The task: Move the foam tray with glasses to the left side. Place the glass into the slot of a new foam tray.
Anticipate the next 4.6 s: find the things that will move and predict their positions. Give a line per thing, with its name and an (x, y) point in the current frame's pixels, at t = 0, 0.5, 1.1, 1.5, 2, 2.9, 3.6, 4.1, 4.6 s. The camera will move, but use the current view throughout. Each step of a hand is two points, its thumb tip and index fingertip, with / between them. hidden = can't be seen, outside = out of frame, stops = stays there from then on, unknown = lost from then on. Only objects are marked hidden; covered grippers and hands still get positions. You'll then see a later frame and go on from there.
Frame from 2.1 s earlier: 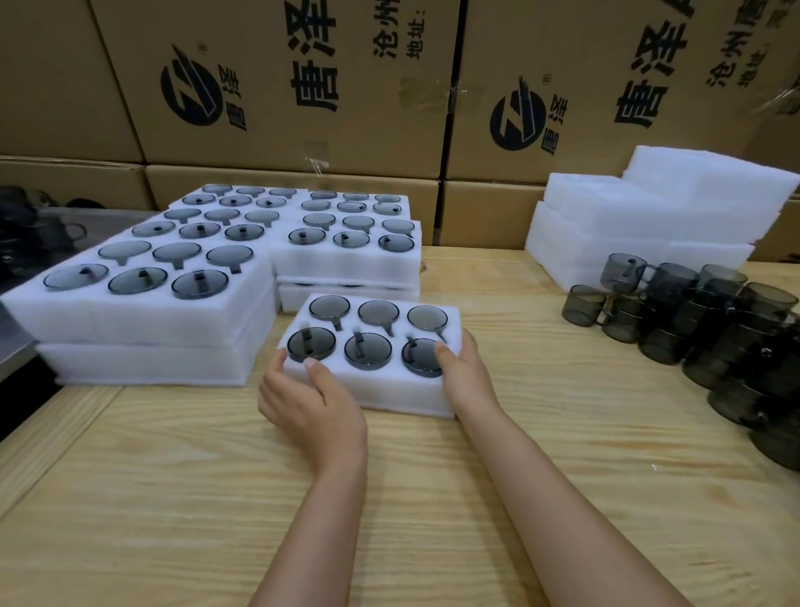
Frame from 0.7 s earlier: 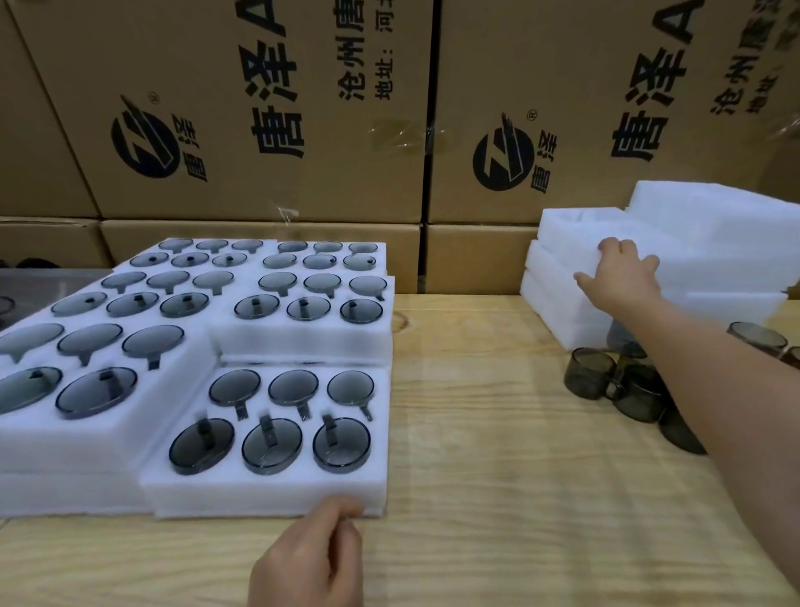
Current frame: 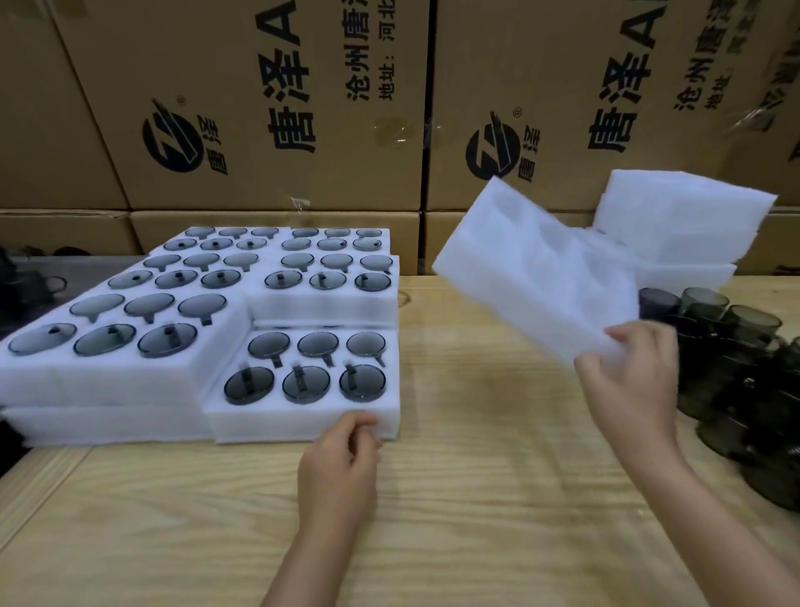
white six-slot foam tray: (544, 273) (474, 443) (529, 529) (490, 509) (501, 511) stops
smoky glass cup with handle: (567, 334) (567, 334) (567, 334) (567, 334) (564, 334) (420, 394) (412, 438) (410, 442) hidden
left hand: (362, 432)/(380, 428) (370, 410)/(363, 391) (416, 438)/(418, 437) (380, 425)/(377, 410) (382, 423)/(379, 410) (395, 433)/(374, 387) (371, 422)/(376, 393) (377, 438)/(389, 407) (403, 431)/(407, 389)
right hand: (587, 355)/(598, 335) (579, 504)/(576, 489) (623, 525)/(611, 532) (578, 458)/(556, 447) (563, 355)/(563, 325) (421, 385)/(424, 381) (391, 434)/(395, 389) (390, 464)/(383, 408) (393, 436)/(393, 410)

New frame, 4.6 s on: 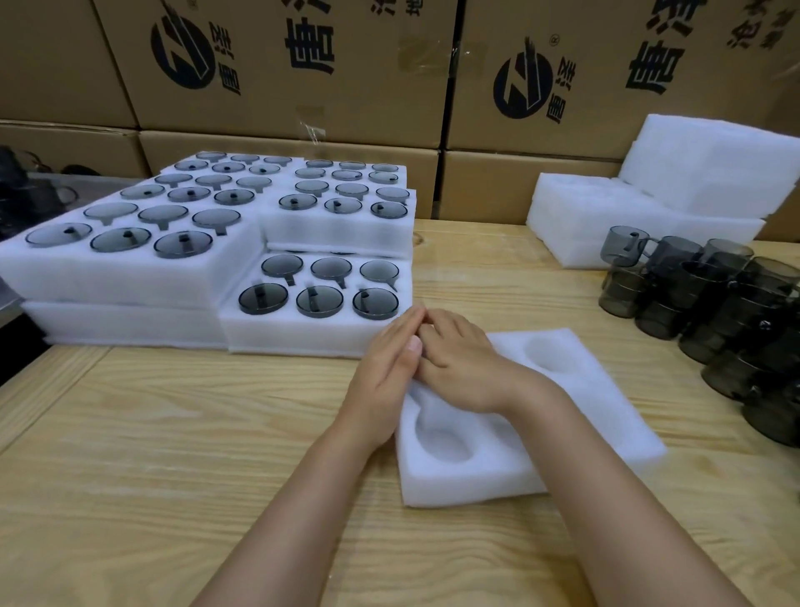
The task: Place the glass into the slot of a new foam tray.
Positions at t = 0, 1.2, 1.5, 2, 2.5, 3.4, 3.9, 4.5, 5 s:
smoky glass cup with handle: (621, 293) (618, 287) (593, 309) (577, 329) (592, 318) (491, 344) (493, 348) (494, 353) (494, 358)
left hand: (416, 342)/(421, 307) (424, 360)/(420, 313) (426, 361)/(421, 314) (416, 365)/(412, 309) (413, 365)/(405, 305) (469, 323)/(490, 293) (488, 342)/(483, 309) (518, 369)/(480, 326) (510, 363)/(478, 323)
right hand: (405, 349)/(405, 330) (596, 301)/(604, 302) (590, 302)/(591, 296) (588, 341)/(558, 289) (582, 327)/(595, 286) (464, 332)/(470, 308) (469, 347)/(470, 315) (456, 369)/(464, 316) (537, 302)/(531, 283)

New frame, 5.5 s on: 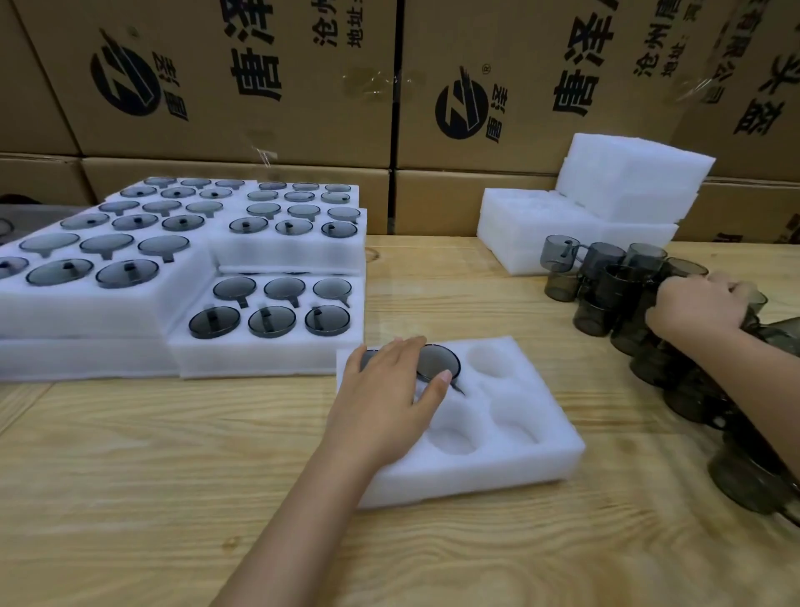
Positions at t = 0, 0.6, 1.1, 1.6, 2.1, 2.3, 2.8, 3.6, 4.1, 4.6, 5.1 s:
smoky glass cup with handle: (681, 313) (638, 273) (474, 326) (494, 338) (498, 352) (493, 352) (492, 354) stops
smoky glass cup with handle: (560, 253) (560, 253) (560, 253) (560, 253) (560, 253) (560, 253) (560, 253) (560, 253) (560, 253) (558, 249) (474, 249)
left hand: (443, 368)/(425, 329) (442, 367)/(427, 330) (482, 338)/(470, 294) (489, 361)/(475, 313) (479, 353)/(477, 320) (473, 354)/(469, 329) (470, 359)/(463, 331) (442, 366)/(438, 330) (366, 383)/(376, 355) (367, 375)/(374, 356) (368, 375)/(373, 352)
right hand: (671, 311)/(678, 322) (643, 274)/(653, 283) (480, 327)/(484, 325) (480, 327)/(481, 302) (481, 346)/(469, 317) (465, 338)/(450, 319) (455, 334)/(435, 319) (449, 339)/(450, 343) (503, 278)/(505, 292) (543, 261)/(550, 264) (474, 251)/(489, 272)

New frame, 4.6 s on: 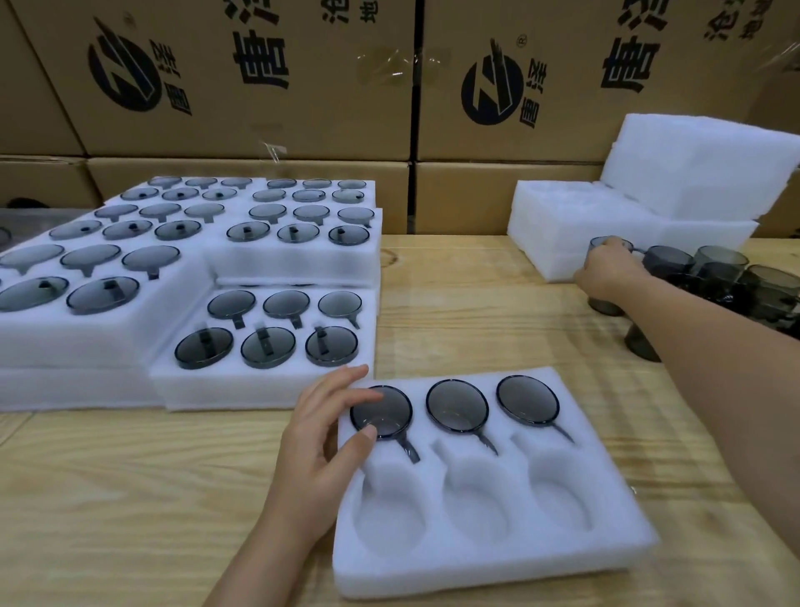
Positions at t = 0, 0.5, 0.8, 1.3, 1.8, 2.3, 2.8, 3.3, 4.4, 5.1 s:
smoky glass cup with handle: (609, 254) (508, 265) (367, 428) (371, 473) (375, 547) (367, 535) (357, 530) (367, 552) stops
smoky glass cup with handle: hidden hidden hidden hidden hidden hidden hidden outside (530, 391) (458, 460)
left hand: (373, 426)/(384, 396) (375, 426)/(382, 391) (374, 439)/(351, 358) (389, 458)/(365, 379) (343, 418)/(378, 392) (369, 414)/(392, 362) (369, 432)/(390, 390) (368, 439)/(382, 387) (397, 443)/(388, 376) (448, 512)/(410, 370)
right hand: (589, 268)/(597, 272) (508, 264)/(526, 290) (395, 422)/(424, 444) (390, 425)/(401, 370) (349, 508)/(338, 427) (347, 441)/(348, 382) (359, 442)/(356, 418) outside (542, 410)/(521, 375) (434, 478)/(444, 385)

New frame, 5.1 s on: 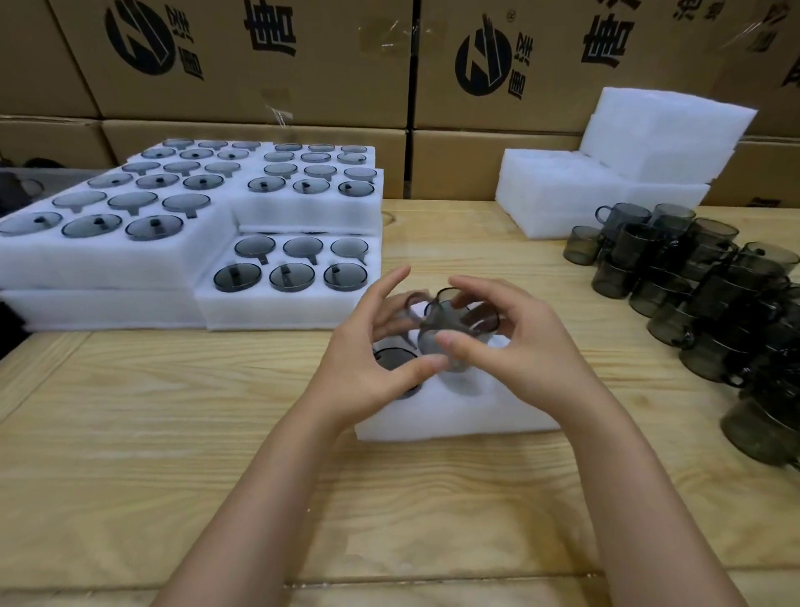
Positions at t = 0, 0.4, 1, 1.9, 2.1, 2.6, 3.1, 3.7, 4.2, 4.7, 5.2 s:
smoky glass cup with handle: (452, 329) (466, 355) (460, 375) hidden hidden hidden hidden hidden hidden hidden (451, 364)
smoky glass cup with handle: (758, 429) (758, 429) (758, 429) (758, 429) (758, 429) (758, 429) (758, 429) (758, 429) (729, 423) (652, 409) (620, 382)
left hand: (445, 361)/(417, 271) (421, 344)/(422, 305) (520, 281)/(517, 266) (506, 377)/(485, 347) (498, 374)/(472, 367) (499, 374)/(476, 366) (499, 372)/(477, 365) (499, 371)/(474, 367) (500, 369)/(476, 366) (533, 389)/(505, 342) (584, 395)/(571, 351)
right hand: (435, 338)/(442, 279) (433, 363)/(454, 320) (426, 328)/(411, 278) (583, 350)/(592, 321) (719, 406)/(776, 385) (771, 402)/outside outside outside (707, 424)/(727, 430) (622, 406)/(652, 395) (577, 368)/(602, 341)

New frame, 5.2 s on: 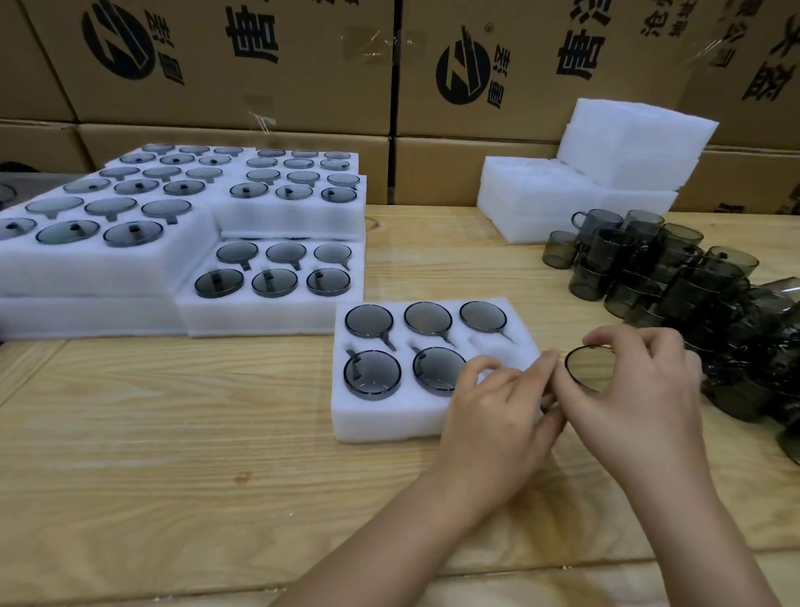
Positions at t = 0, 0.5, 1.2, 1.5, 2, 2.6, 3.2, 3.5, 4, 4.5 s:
white six-slot foam tray: (441, 369) (441, 369) (441, 369) (441, 369) (441, 369) (441, 369) (438, 364) (438, 357) (423, 274) (277, 240)
smoky glass cup with handle: (369, 320) (369, 320) (369, 320) (369, 320) (369, 320) (369, 320) (369, 320) (362, 312) (348, 215) (233, 208)
smoky glass cup with handle: (428, 318) (428, 318) (428, 318) (428, 318) (428, 318) (428, 318) (428, 318) (417, 306) (405, 214) (277, 201)
smoky glass cup with handle: (482, 317) (482, 317) (482, 317) (482, 317) (482, 317) (482, 317) (482, 317) (474, 302) (467, 222) (325, 199)
smoky glass cup with handle: (372, 374) (372, 374) (372, 374) (372, 374) (372, 374) (372, 374) (372, 374) (360, 364) (333, 254) (210, 233)
smoky glass cup with handle: (440, 370) (440, 370) (440, 370) (440, 370) (440, 370) (440, 370) (440, 370) (428, 358) (407, 259) (265, 228)
smoky glass cup with handle: (588, 379) (524, 348) (507, 359) (507, 359) (507, 359) (507, 359) (507, 359) (499, 354) (491, 274) (328, 233)
left hand: (558, 394)/(546, 352) (453, 305)/(471, 290) (498, 320)/(491, 288) (555, 383)/(501, 301) (544, 387)/(506, 320) (472, 336)/(459, 312) (316, 322)/(337, 341) (316, 327)/(332, 357) (341, 309)/(301, 253) (219, 279)/(176, 253)
right hand: (552, 368)/(575, 342) (500, 333)/(506, 300) (496, 315)/(487, 278) (473, 331)/(476, 288) (453, 345)/(445, 294) (440, 356)/(434, 307) (538, 320)/(512, 330) (524, 333)/(489, 340) (521, 276)/(507, 254) (356, 236)/(344, 223)

